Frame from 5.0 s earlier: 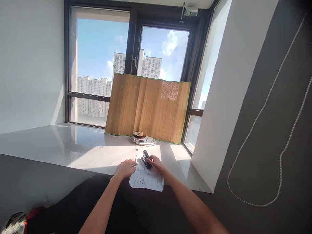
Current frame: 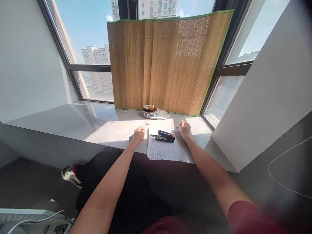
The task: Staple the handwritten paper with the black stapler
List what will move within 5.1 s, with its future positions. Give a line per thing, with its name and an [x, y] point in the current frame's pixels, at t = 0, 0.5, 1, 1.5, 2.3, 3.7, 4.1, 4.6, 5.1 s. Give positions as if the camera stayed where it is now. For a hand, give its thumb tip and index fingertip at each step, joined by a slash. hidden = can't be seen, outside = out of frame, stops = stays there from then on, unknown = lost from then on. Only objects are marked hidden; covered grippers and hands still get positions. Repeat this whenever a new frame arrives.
black stapler: [165, 136] [165, 136] [164, 134] [163, 133] [163, 133] [163, 133] [164, 131] [161, 138] [175, 126]
left hand: [146, 130]/[145, 132] [148, 128]/[150, 126] [147, 124]/[149, 124] [153, 130]/[155, 129] [154, 131]/[156, 131] [154, 131]/[155, 131] [151, 130]/[153, 128] [156, 137]/[159, 132] [157, 137]/[161, 134]
right hand: [181, 119]/[180, 126] [169, 121]/[172, 128] [162, 135]/[164, 135] [161, 133]/[163, 133] [162, 133]/[163, 133] [162, 134]/[163, 133] [162, 132]/[163, 132] [159, 138]/[158, 137] [171, 126]/[170, 121]

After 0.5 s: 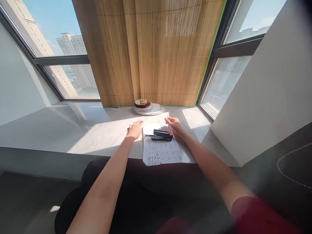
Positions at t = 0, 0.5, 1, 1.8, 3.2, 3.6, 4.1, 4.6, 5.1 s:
black stapler: [162, 135] [161, 134] [161, 132] [161, 131] [160, 131] [161, 130] [159, 138] [173, 123] [180, 127]
left hand: [143, 128]/[145, 125] [142, 124]/[144, 124] [148, 130]/[151, 129] [150, 131]/[152, 131] [150, 131]/[152, 130] [147, 130]/[148, 128] [153, 138]/[156, 133] [154, 138]/[158, 133] [161, 136]/[164, 130]
right hand: [166, 119]/[169, 126] [159, 136]/[162, 135] [159, 133]/[160, 132] [159, 133]/[161, 132] [159, 133]/[160, 132] [159, 132]/[161, 131] [157, 140]/[155, 138] [169, 124]/[167, 118] [176, 128]/[171, 122]

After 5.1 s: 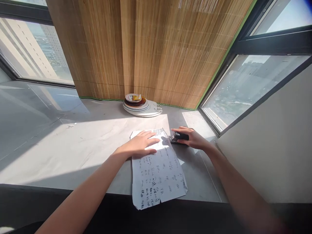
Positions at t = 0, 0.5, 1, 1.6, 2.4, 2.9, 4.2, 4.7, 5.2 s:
black stapler: [180, 138] [173, 138] [169, 137] [169, 137] [168, 137] [168, 138] [166, 139] [175, 133] [174, 135]
handwritten paper: [156, 166] [146, 174] [150, 178] [149, 177] [149, 178] [149, 178] [150, 179] [149, 179] [147, 182]
left hand: [156, 150]/[161, 142] [158, 156]/[164, 146] [161, 158]/[165, 146] [161, 158]/[165, 146] [161, 159]/[166, 146] [161, 159]/[165, 146] [161, 159]/[166, 146] [160, 158]/[165, 146] [159, 157]/[163, 141]
right hand: [176, 139]/[170, 130] [168, 139]/[164, 131] [166, 137]/[160, 131] [166, 138]/[160, 132] [166, 138]/[159, 133] [166, 138]/[159, 134] [166, 139]/[157, 136] [174, 135]/[173, 133] [172, 136]/[172, 133]

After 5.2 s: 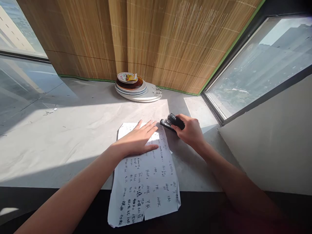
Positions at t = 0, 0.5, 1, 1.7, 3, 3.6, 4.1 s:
black stapler: [174, 122] [175, 122] [175, 122] [172, 125] [155, 142] stops
handwritten paper: [145, 170] [144, 171] [144, 170] [147, 169] [149, 158] stops
left hand: [158, 148]/[163, 130] [157, 148]/[162, 133] [157, 148]/[161, 133] [149, 127]/[152, 115] [102, 95]/[106, 108] [59, 96]/[72, 116] [96, 96]/[91, 114]
right hand: [173, 125]/[173, 121] [173, 124]/[174, 120] [173, 124]/[173, 121] [169, 126]/[170, 122] [162, 124]/[163, 116] [116, 118]/[118, 107] [144, 120]/[144, 111]

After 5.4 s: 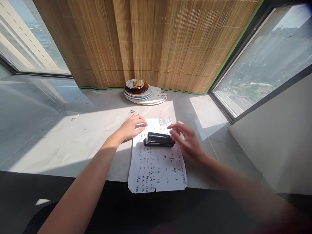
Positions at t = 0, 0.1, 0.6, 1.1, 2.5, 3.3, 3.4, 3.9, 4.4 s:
black stapler: [160, 139] [160, 139] [159, 140] [159, 140] [172, 126] [160, 140] stops
short strip of staples: hidden hidden hidden hidden hidden [157, 124] [157, 125] [156, 128] [177, 115]
left hand: [145, 128]/[147, 128] [144, 128]/[147, 128] [144, 127]/[147, 128] [139, 124]/[146, 127] [148, 121]/[152, 118] [158, 126]/[155, 120] [158, 128]/[155, 122] [160, 127]/[154, 123] [134, 120]/[138, 115]
right hand: [169, 134]/[167, 133] [177, 128]/[176, 137] [174, 136]/[185, 144] [171, 134]/[172, 138] [174, 129]/[167, 126] [162, 140]/[157, 125] [162, 139]/[156, 126] [163, 135]/[157, 133] [180, 119]/[178, 115]

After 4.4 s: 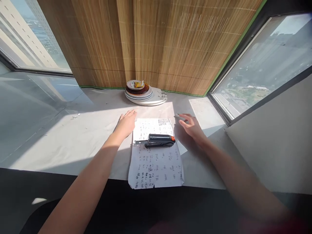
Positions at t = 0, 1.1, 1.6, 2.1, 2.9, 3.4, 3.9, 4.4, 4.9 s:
black stapler: [160, 140] [169, 128] [168, 129] [169, 129] [167, 138] [185, 121] [179, 127] [176, 126] [174, 126]
handwritten paper: [156, 153] [156, 153] [156, 153] [156, 153] [156, 153] [149, 156] [148, 161] [150, 163] [150, 163]
left hand: [135, 120]/[139, 116] [149, 119]/[149, 116] [152, 130]/[157, 130] [151, 131]/[155, 130] [156, 134]/[159, 133] [155, 135]/[155, 132] [161, 142]/[168, 135] stops
right hand: [180, 120]/[178, 116] [169, 131]/[168, 125] [168, 132]/[166, 128] [169, 131]/[167, 127] [166, 141]/[165, 134] [183, 122]/[183, 119] [177, 129]/[172, 123] [176, 128]/[166, 120] [175, 129]/[164, 121]

